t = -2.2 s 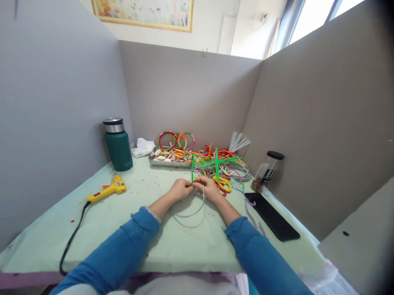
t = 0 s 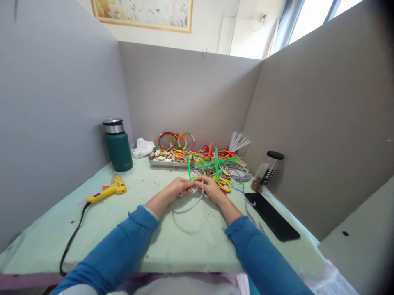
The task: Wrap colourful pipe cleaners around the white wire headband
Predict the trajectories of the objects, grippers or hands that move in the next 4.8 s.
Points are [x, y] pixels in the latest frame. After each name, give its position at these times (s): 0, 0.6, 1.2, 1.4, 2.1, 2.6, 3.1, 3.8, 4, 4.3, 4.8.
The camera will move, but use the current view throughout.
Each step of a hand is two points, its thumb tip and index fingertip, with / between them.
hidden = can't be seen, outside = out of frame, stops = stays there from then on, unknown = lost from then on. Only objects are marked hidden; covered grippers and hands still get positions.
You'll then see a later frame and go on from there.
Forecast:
white wire headband: [193, 207] [194, 210] [195, 219] [195, 217] [193, 218] [190, 230] [188, 233] [193, 227] [195, 225] [195, 220] [196, 216]
green pipe cleaner: [190, 173] [189, 173] [188, 172] [188, 172] [188, 173] [193, 176] [197, 176] [202, 175] [202, 176] [205, 176] [205, 177]
left hand: [196, 182]/[193, 189] [196, 182]/[195, 189] [197, 181]/[192, 187] [196, 180]/[191, 186] [195, 182]/[190, 185] [198, 188]/[192, 193] [200, 189]/[192, 196] [197, 182]/[195, 181] [196, 180]/[194, 180] [194, 178]/[192, 180] [194, 178]/[191, 180]

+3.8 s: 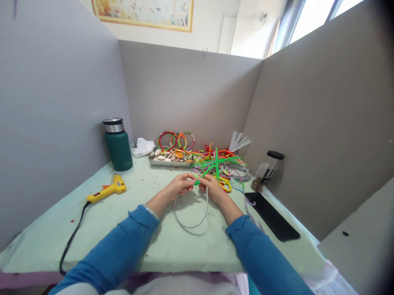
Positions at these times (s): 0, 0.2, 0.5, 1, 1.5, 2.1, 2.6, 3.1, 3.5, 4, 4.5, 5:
white wire headband: [193, 227] [195, 225] [195, 220] [196, 216] [195, 215] [194, 212] [194, 211] [195, 214] stops

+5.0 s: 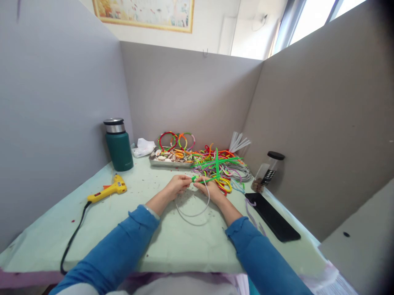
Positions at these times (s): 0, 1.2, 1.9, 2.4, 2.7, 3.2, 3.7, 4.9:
white wire headband: [196, 216] [195, 209] [194, 204] [194, 205] [194, 208] [195, 210] [194, 208] [196, 215]
green pipe cleaner: [206, 180] [204, 181] [201, 175] [200, 176] [199, 175] [199, 176] [194, 172] [190, 173]
left hand: [194, 180]/[191, 181] [194, 181]/[189, 183] [194, 184]/[190, 185] [194, 185]/[191, 186] [195, 184]/[190, 187] stops

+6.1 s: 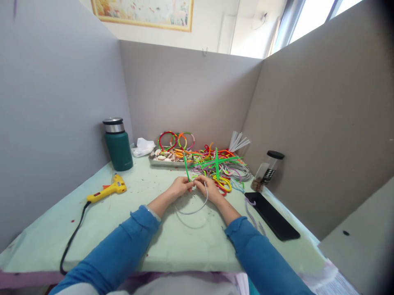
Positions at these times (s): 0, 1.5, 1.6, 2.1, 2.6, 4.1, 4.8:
green pipe cleaner: [187, 171] [187, 172] [187, 172] [187, 172] [190, 171] [194, 170] [198, 171]
left hand: [196, 183]/[192, 188] [196, 181]/[192, 183] [195, 181]/[192, 184] [196, 180]/[192, 183] [194, 180]/[191, 182] [192, 183]/[195, 181] [192, 182]/[197, 181]

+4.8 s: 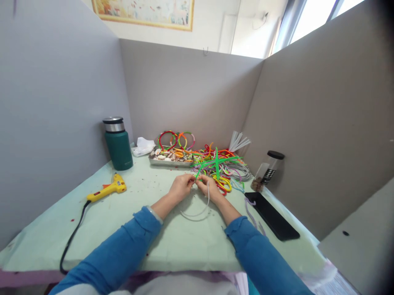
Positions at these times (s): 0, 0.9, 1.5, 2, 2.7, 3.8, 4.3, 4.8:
white wire headband: [198, 215] [197, 215] [198, 212] [196, 200] [194, 196] [196, 199] stops
green pipe cleaner: [198, 171] [199, 174] [197, 175] [198, 174] [201, 178] [199, 179] stops

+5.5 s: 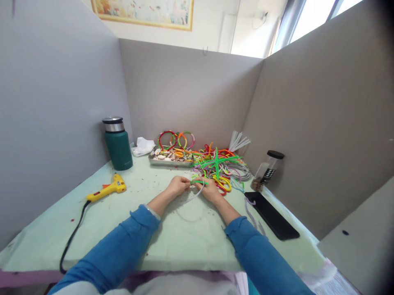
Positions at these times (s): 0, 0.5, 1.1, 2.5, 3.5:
white wire headband: [195, 197] [195, 201] [195, 212] stops
green pipe cleaner: [198, 182] [198, 182] [191, 174] stops

